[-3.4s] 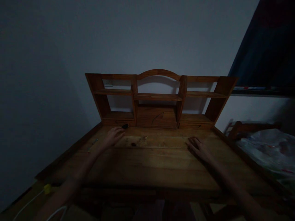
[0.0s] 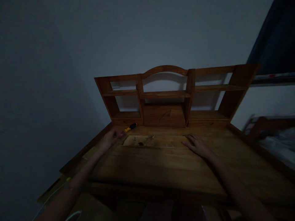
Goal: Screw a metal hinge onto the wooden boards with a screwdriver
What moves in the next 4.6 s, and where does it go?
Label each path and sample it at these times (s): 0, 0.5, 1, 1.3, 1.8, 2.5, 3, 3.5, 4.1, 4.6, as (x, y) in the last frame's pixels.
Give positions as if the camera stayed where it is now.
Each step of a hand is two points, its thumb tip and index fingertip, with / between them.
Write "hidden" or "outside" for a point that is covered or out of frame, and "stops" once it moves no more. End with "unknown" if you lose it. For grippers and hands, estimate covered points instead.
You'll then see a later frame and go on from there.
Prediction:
small metal hinge: (123, 133) (167, 133) (170, 134) stops
left hand: (123, 135)/(120, 137) (169, 133)/(167, 132) (169, 135)/(169, 135) (169, 136)/(170, 135) (169, 136)/(167, 135) (168, 135)/(167, 132) (169, 137)/(168, 131) (168, 136)/(168, 137) stops
right hand: (185, 143)/(184, 137) (183, 137)/(183, 134) (175, 137)/(172, 135) (173, 136)/(172, 135) (173, 136)/(173, 136) (174, 135)/(172, 135) (175, 136)/(174, 136) (176, 134)/(175, 133) (175, 140)/(169, 135) (173, 137)/(173, 135)

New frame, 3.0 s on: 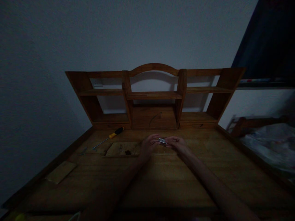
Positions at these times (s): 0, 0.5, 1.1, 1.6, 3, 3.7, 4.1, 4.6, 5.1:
small metal hinge: (163, 142) (163, 139) (161, 140) (162, 140) (163, 140) (162, 152) (162, 151) (161, 153) (160, 154)
left hand: (161, 142)/(159, 135) (159, 140)/(159, 142) (158, 139)/(157, 142) (158, 139)/(159, 141) (162, 142)/(162, 142) (159, 144)/(159, 144) (160, 149)/(160, 147) stops
right hand: (167, 141)/(166, 140) (167, 139)/(166, 137) (167, 145)/(160, 140) (165, 142)/(164, 140) (166, 140)/(164, 140) (162, 150)/(162, 151) (162, 150)/(162, 150) (161, 150)/(161, 151) (162, 159)/(160, 150)

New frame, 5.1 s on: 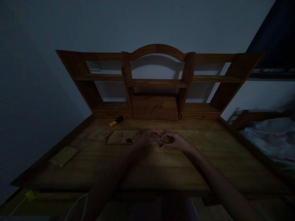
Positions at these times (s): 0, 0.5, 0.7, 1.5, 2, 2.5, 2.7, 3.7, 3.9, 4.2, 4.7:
left hand: (159, 139)/(160, 136) (160, 139)/(161, 136) (159, 140)/(160, 136) (160, 140)/(160, 137) (160, 140)/(160, 136) (160, 140)/(160, 136) (160, 140)/(160, 136) (161, 146)/(159, 143) (161, 147)/(158, 143) (161, 138)/(160, 136) (160, 140)/(160, 135)
right hand: (163, 147)/(161, 139) (163, 144)/(163, 140) (164, 143)/(164, 140) (165, 143)/(166, 140) (165, 142)/(166, 140) (165, 143)/(166, 140) (165, 143)/(166, 140) (167, 145)/(166, 143) (167, 146)/(166, 145) (167, 141)/(166, 141) (166, 140)/(166, 140)

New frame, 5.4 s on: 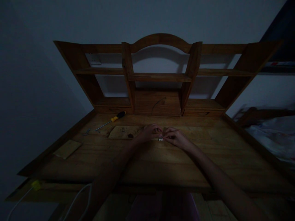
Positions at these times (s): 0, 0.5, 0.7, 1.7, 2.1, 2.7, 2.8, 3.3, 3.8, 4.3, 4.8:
left hand: (162, 135)/(162, 133) (161, 132)/(161, 131) (161, 131)/(161, 131) (137, 116)/(137, 117) unknown

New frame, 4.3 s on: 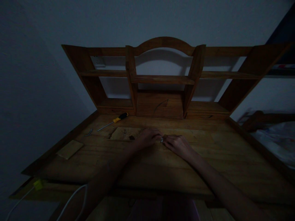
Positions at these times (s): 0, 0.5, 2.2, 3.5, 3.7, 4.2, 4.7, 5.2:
yellow and black screwdriver: (116, 120) (116, 120) (120, 117) (184, 103) (170, 115) (168, 119) stops
left hand: (161, 137)/(163, 138) (161, 138)/(164, 137) (121, 119)/(122, 117) (164, 141)/(163, 138) stops
right hand: (165, 142)/(164, 143) (165, 142)/(164, 143) (179, 126)/(176, 129) (180, 95)/(186, 91) (164, 111)/(172, 107) (166, 115)/(170, 111) (163, 114)/(168, 111) (162, 114)/(168, 110)

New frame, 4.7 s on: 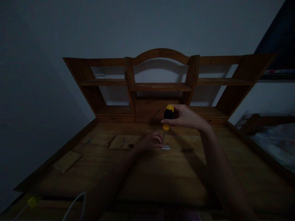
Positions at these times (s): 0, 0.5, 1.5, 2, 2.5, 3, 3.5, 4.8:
left hand: (164, 148)/(162, 146) (164, 148)/(162, 146) (164, 148)/(162, 145) (165, 148)/(162, 146) (165, 147)/(163, 145) (165, 148)/(163, 146) (165, 146)/(164, 144) (160, 137)/(161, 140)
right hand: (163, 122)/(167, 119) (162, 122)/(167, 118) (157, 117)/(165, 112) (160, 117)/(167, 112) (159, 122)/(160, 114) (158, 119)/(163, 114) (159, 115)/(158, 115) (158, 115)/(158, 110)

